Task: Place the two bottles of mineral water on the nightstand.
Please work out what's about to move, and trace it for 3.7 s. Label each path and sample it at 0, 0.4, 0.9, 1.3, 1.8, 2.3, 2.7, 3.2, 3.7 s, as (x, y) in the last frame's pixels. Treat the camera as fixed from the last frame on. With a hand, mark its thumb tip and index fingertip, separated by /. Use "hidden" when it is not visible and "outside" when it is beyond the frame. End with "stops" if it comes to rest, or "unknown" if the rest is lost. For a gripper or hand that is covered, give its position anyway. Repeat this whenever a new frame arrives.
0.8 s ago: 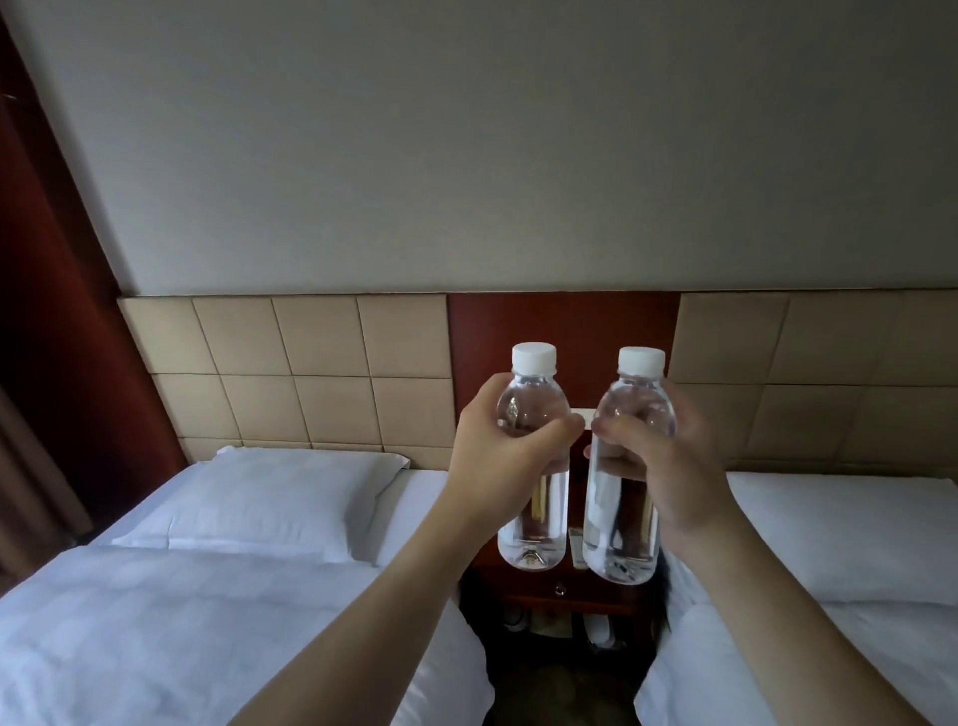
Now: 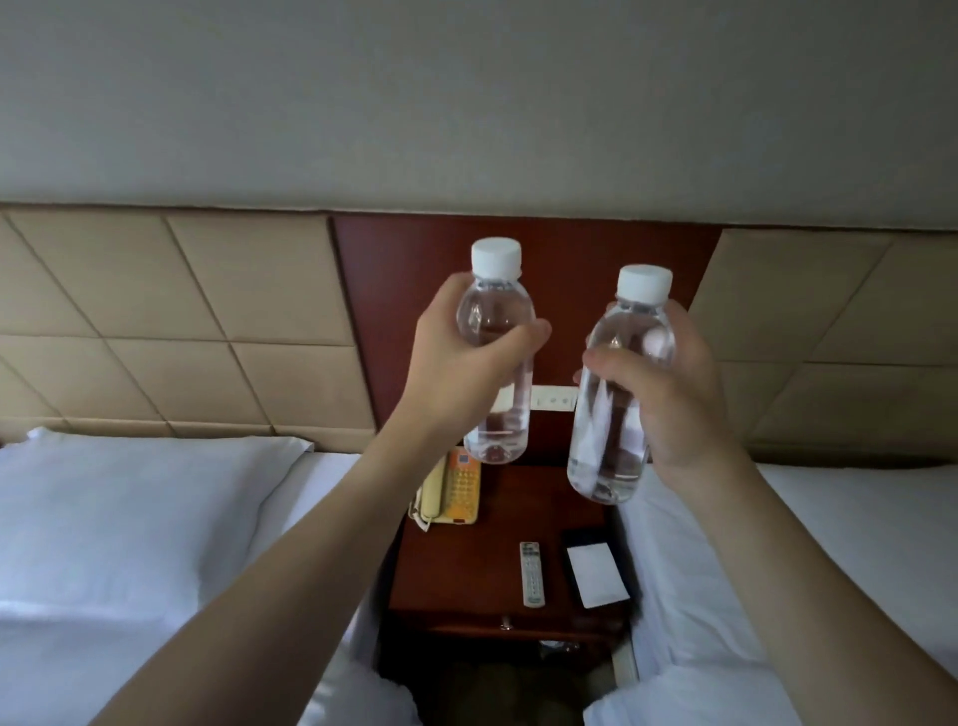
clear water bottle with white cap: (495, 352) (528, 411) (515, 495) (516, 503) (517, 467) (516, 450) stops
clear water bottle with white cap: (621, 386) (585, 416) (544, 502) (541, 502) (541, 471) (539, 450) stops
left hand: (539, 329)/(516, 300) (548, 412)/(536, 395) (528, 492)/(518, 482) (529, 508)/(518, 488) (524, 498)/(516, 472) (524, 479)/(514, 458) stops
right hand: (586, 355)/(606, 322) (561, 414)/(576, 389) (532, 498)/(540, 485) (528, 514)/(533, 492) (530, 505)/(530, 482) (522, 484)/(535, 456) stops

